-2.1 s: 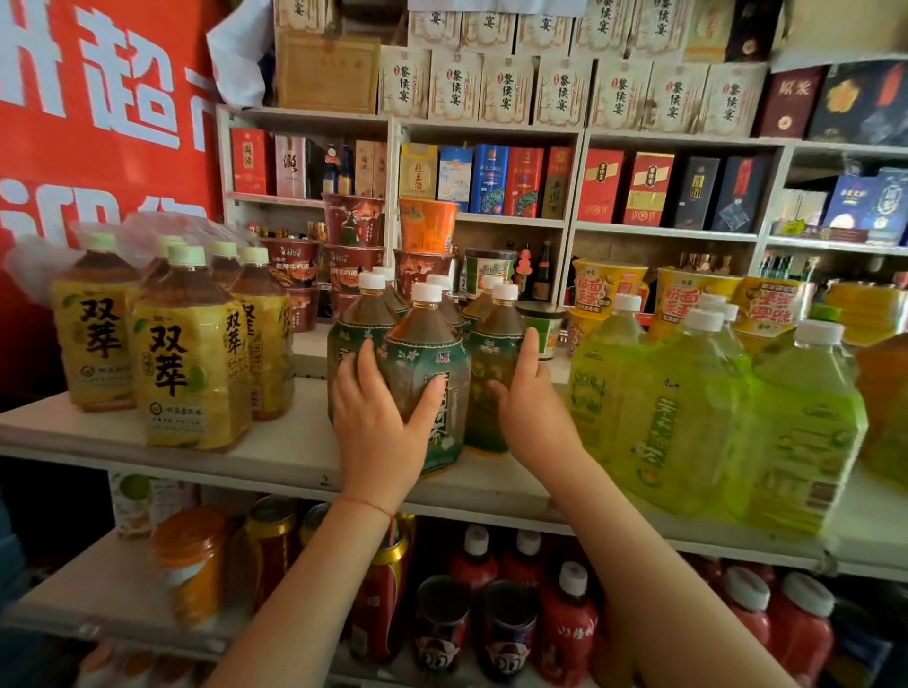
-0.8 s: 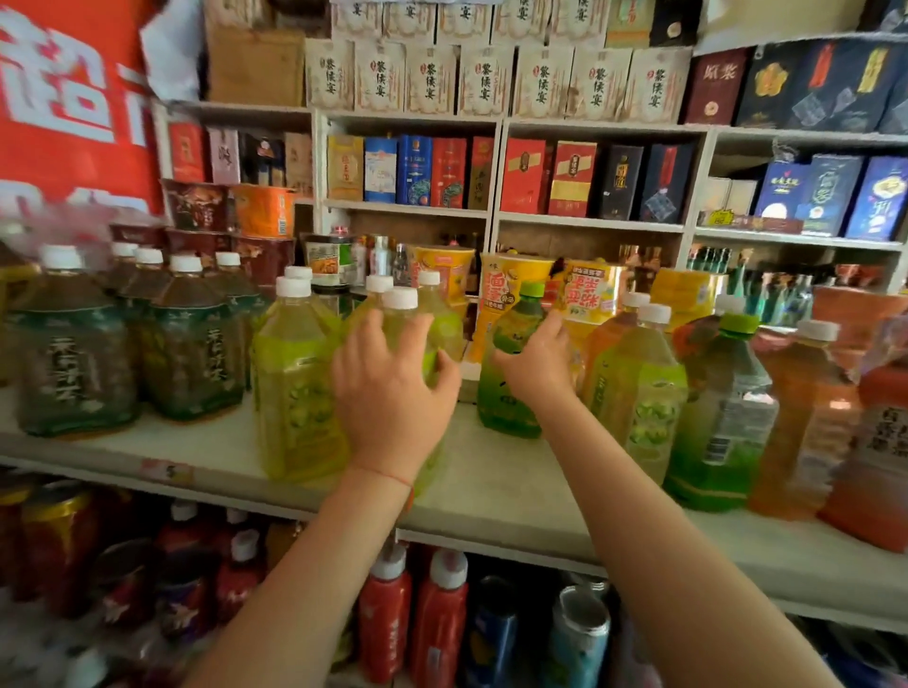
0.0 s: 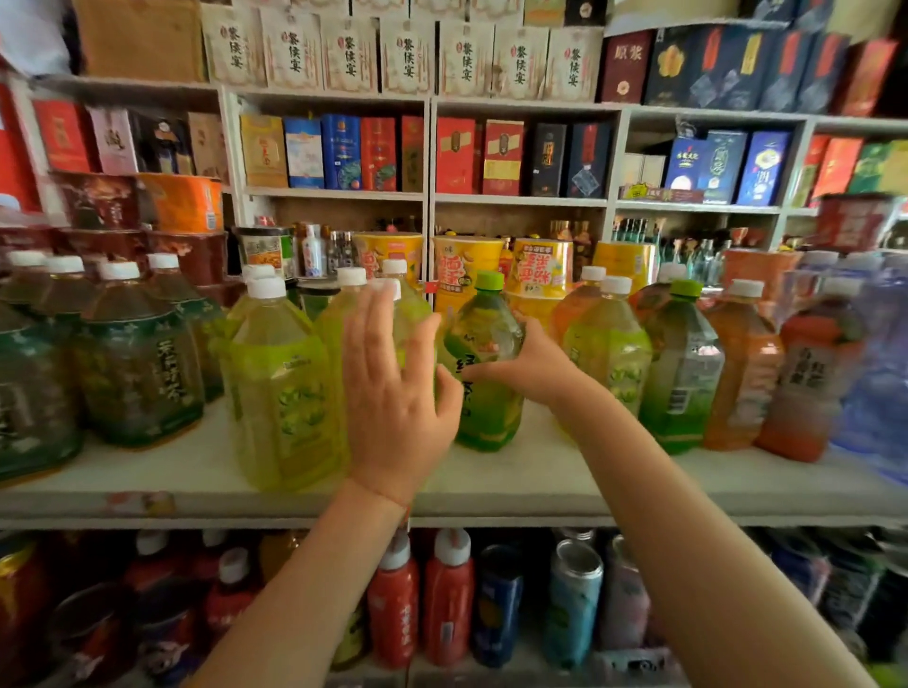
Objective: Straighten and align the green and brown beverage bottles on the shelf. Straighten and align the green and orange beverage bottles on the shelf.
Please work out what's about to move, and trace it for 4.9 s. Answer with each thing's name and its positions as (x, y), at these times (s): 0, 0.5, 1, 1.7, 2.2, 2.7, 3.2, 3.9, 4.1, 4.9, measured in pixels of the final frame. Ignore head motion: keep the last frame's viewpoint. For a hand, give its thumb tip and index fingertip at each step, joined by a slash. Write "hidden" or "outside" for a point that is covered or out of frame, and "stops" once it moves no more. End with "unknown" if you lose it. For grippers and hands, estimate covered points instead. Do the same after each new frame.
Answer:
green tea bottle with green cap: (485, 369) (551, 405) (690, 408) (748, 406) (748, 406) (748, 406) (748, 406) (746, 410) (720, 405) (677, 402)
green tea bottle with green cap: (678, 372) (678, 372) (678, 372) (678, 372) (678, 372) (678, 372) (678, 372) (678, 372) (660, 366) (583, 341)
yellow-green drink bottle with white cap: (607, 352) (607, 352) (607, 352) (607, 352) (591, 375) (471, 363) (456, 355) stops
left hand: (433, 363)/(426, 321) (554, 357)/(534, 330) (697, 391)/(667, 356) (563, 391)/(561, 378) (432, 358)/(414, 319) (426, 353)/(414, 320) (517, 378)/(511, 335) (740, 366)/(741, 349) (707, 358)/(689, 341) (717, 362)/(664, 342)
right hand: (458, 367)/(511, 323) (552, 418)/(560, 361) (743, 357)/(723, 332) (622, 381)/(640, 313) (561, 337)/(583, 294) (456, 316)/(454, 281) (523, 357)/(501, 328) (789, 340)/(745, 327) (765, 348)/(740, 318) (723, 359)/(655, 381)

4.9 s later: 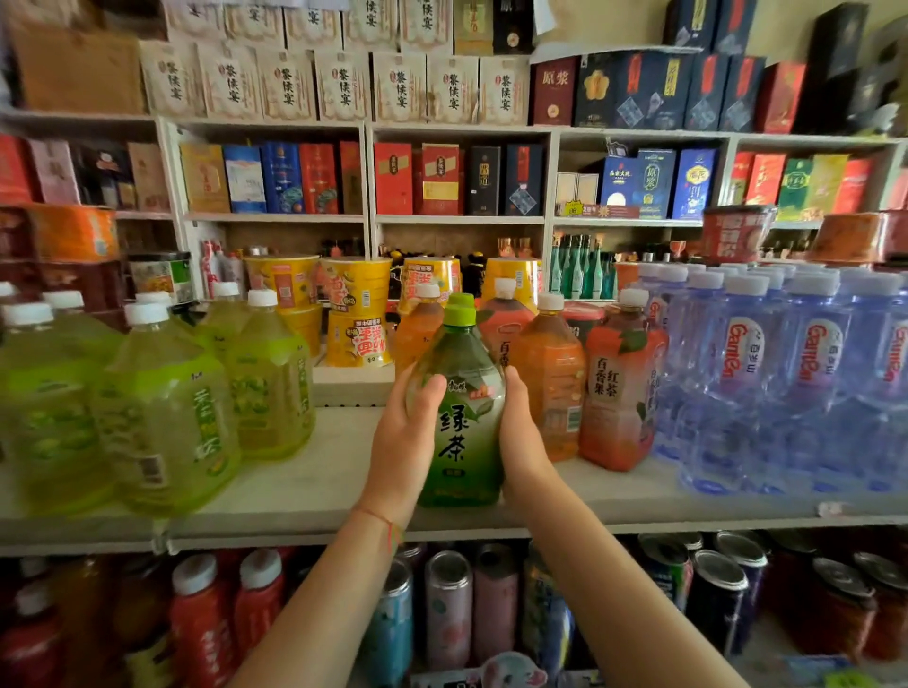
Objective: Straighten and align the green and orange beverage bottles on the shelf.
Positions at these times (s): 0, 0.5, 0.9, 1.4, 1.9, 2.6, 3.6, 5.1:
green tea bottle with green cap: (460, 409) (345, 405) (333, 413) stops
green tea bottle with green cap: (377, 342) (326, 338) (349, 340) stops
orange tea bottle with white cap: (418, 338) (418, 338) (418, 338) (418, 338) (418, 338) (429, 363) (449, 390) (439, 348)
orange tea bottle with white cap: (549, 380) (549, 380) (537, 387) (508, 397) (517, 385) (535, 372) (535, 372) (505, 410)
left hand: (445, 369)/(440, 351) (337, 373)/(292, 337) (435, 392)/(438, 354) (475, 382)/(442, 344) (495, 371)/(483, 353) (378, 364)/(355, 341) (376, 360)/(351, 335) (457, 385)/(428, 350)
right hand: (503, 366)/(454, 389) (389, 380)/(353, 406) (534, 331)/(560, 283) (475, 363)/(488, 277) (492, 368)/(531, 305) (392, 334)/(405, 307) (431, 304)/(435, 285) (498, 332)/(485, 345)

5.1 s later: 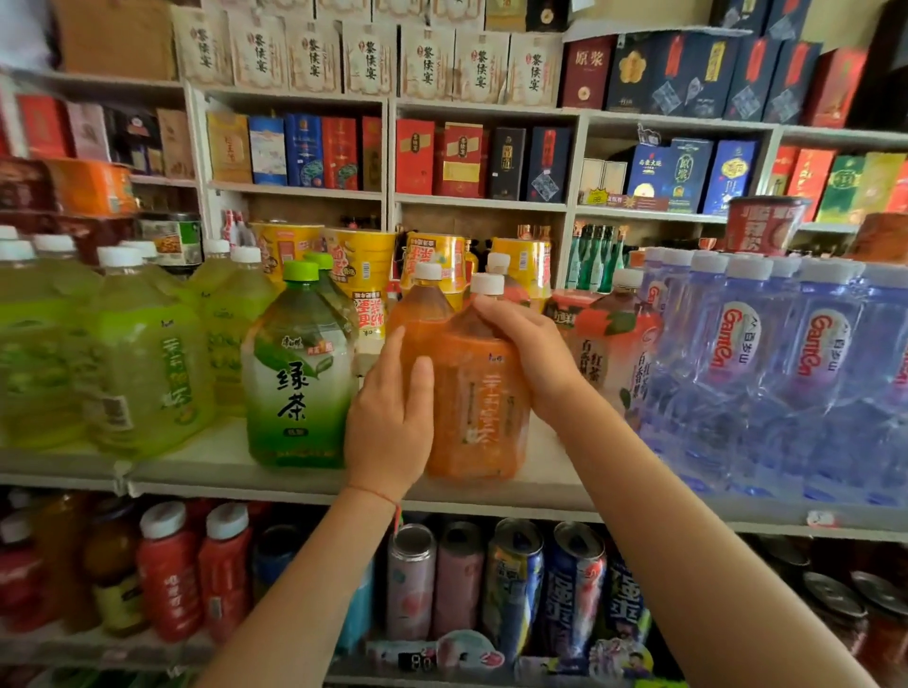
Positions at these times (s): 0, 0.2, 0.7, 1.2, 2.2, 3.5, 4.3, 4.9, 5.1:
orange tea bottle with white cap: (418, 319) (413, 319) (410, 295) stops
orange tea bottle with white cap: (478, 386) (467, 386) (437, 376) (435, 379) (436, 371) (432, 384) stops
red passion fruit tea bottle: (613, 352) (613, 352) (613, 352) (613, 352) (613, 352) (591, 387) (625, 386) stops
red fruit tea bottle: (506, 288) (506, 288) (506, 288) (490, 319) (516, 360) (536, 336) (564, 325) (567, 337) (560, 334)
left hand: (424, 354)/(403, 318) (419, 357)/(400, 320) (451, 371)/(412, 310) (482, 365)/(459, 320) (476, 355)/(455, 322) (528, 323)/(505, 331) (561, 372)/(547, 345) (580, 357)/(545, 314) (598, 358)/(533, 326)
right hand: (473, 303)/(461, 317) (461, 300)/(448, 318) (446, 293)/(425, 311) (505, 331)/(511, 293) (475, 334)/(493, 286) (588, 279)/(584, 308) (591, 346)/(582, 306) (601, 350)/(664, 310) (673, 326)/(685, 307)

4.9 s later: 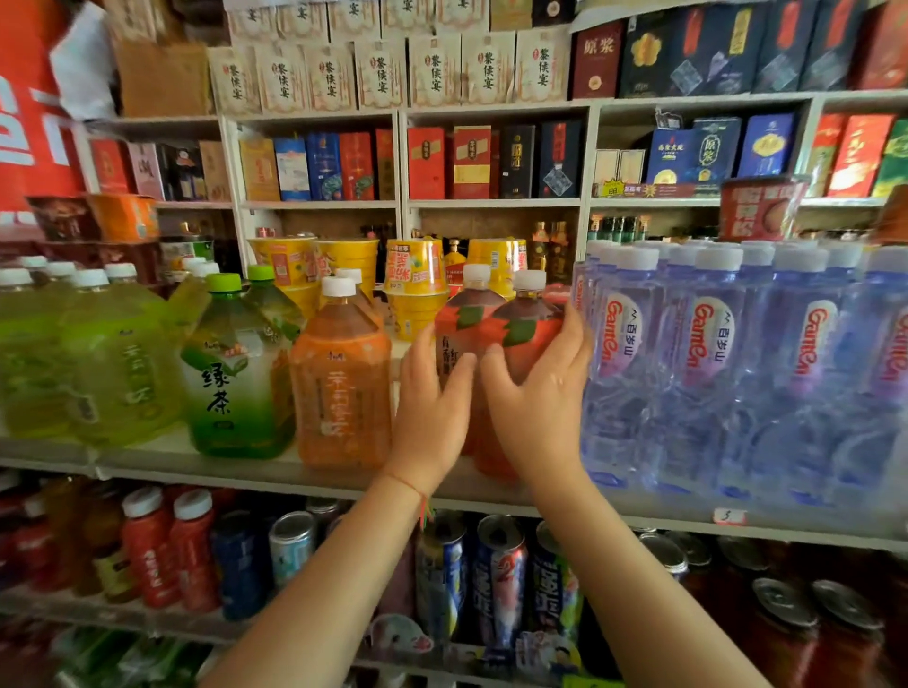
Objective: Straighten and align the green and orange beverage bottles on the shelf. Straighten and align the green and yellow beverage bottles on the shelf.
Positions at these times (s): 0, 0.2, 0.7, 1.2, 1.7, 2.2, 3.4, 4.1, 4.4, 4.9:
orange tea bottle with white cap: (362, 304) (362, 304) (362, 304) (362, 304) (362, 304) (362, 304) (374, 339) (402, 311) stops
orange tea bottle with white cap: (342, 379) (342, 379) (342, 379) (342, 379) (342, 379) (342, 379) (372, 383) (384, 378) stops
red passion fruit tea bottle: (521, 376) (521, 377) (500, 376) (491, 378) (498, 379) (513, 383) stops
red fruit tea bottle: (464, 333) (465, 331) (457, 323) (456, 312) hidden hidden (477, 333) stops
left hand: (471, 352)/(446, 312) (490, 353)/(446, 324) (516, 352)/(452, 317) (515, 362)/(474, 335) (517, 355)/(502, 343) (529, 354)/(514, 342) (287, 337)/(336, 338) (338, 333)/(398, 356) (337, 328)/(397, 350) (347, 338)/(403, 356)
right hand: (492, 345)/(567, 304) (547, 320)/(589, 300) (550, 353)/(548, 360) (544, 338)/(496, 354) (552, 346)/(506, 362) (575, 360)/(542, 361) (323, 392)/(412, 356) (329, 392)/(407, 358) (327, 374)/(376, 347) (363, 344)/(386, 355)

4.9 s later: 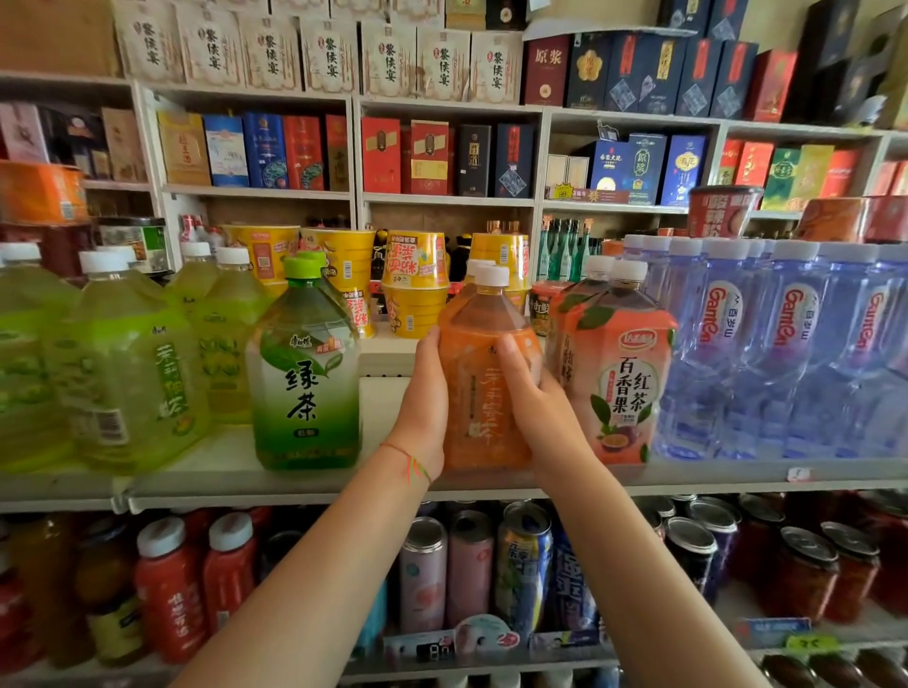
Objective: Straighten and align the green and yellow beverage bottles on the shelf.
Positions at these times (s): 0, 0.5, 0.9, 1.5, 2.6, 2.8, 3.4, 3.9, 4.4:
green tea bottle with green cap: (304, 373) (304, 373) (304, 373) (304, 373) (304, 373) (317, 372) (317, 371) (328, 368) (345, 369)
green tea bottle with green cap: (333, 298) (333, 298) (333, 298) (333, 298) (303, 305) (297, 307) (310, 305) (326, 305) (342, 303)
orange tea bottle with white cap: (457, 305) (463, 303) (471, 302) (477, 299) (457, 322) stops
orange tea bottle with white cap: (488, 376) (493, 374) (487, 373) (497, 374) (511, 375) stops
left hand: (435, 330)/(496, 348) (443, 329)/(503, 349) (434, 326)/(498, 354) (443, 327)/(506, 354) (255, 343)/(254, 338) (253, 335)/(290, 344) (262, 328)/(322, 344) (277, 313)/(332, 335) (302, 314)/(352, 337)
right hand: (496, 333)/(489, 346) (502, 330)/(496, 345) (533, 317)/(508, 346) (539, 329)/(513, 362) (333, 402)/(378, 343) (278, 407)/(337, 361) (255, 401)/(343, 364) (278, 397)/(359, 360) (290, 373)/(350, 349)

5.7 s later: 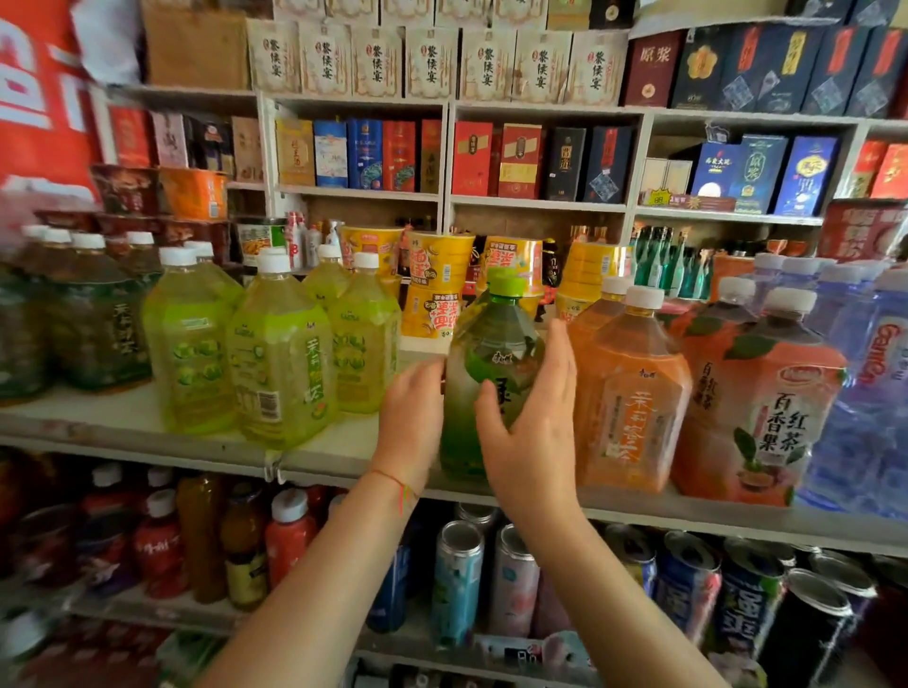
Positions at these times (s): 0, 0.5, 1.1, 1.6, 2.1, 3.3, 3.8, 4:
green tea bottle with green cap: (471, 315) (471, 340) stops
yellow-green drink bottle with white cap: (363, 338) (363, 338) (363, 330) (386, 338) (381, 343) (348, 299) stops
yellow-green drink bottle with white cap: (279, 355) (288, 355) (279, 353) (276, 351) (276, 352) (382, 370) stops
left hand: (439, 359)/(473, 364) (316, 350)/(243, 295) (244, 340)/(275, 300) (246, 353)/(283, 320) (266, 387)/(234, 321) (296, 306)/(349, 320) (314, 320)/(370, 336) (319, 324)/(378, 337)
right hand: (490, 380)/(555, 322) (342, 407)/(368, 342) (344, 346)/(406, 296) (352, 340)/(428, 310) (357, 359)/(393, 337) (412, 341)/(398, 358) (413, 339)/(401, 355) (417, 337)/(412, 357)

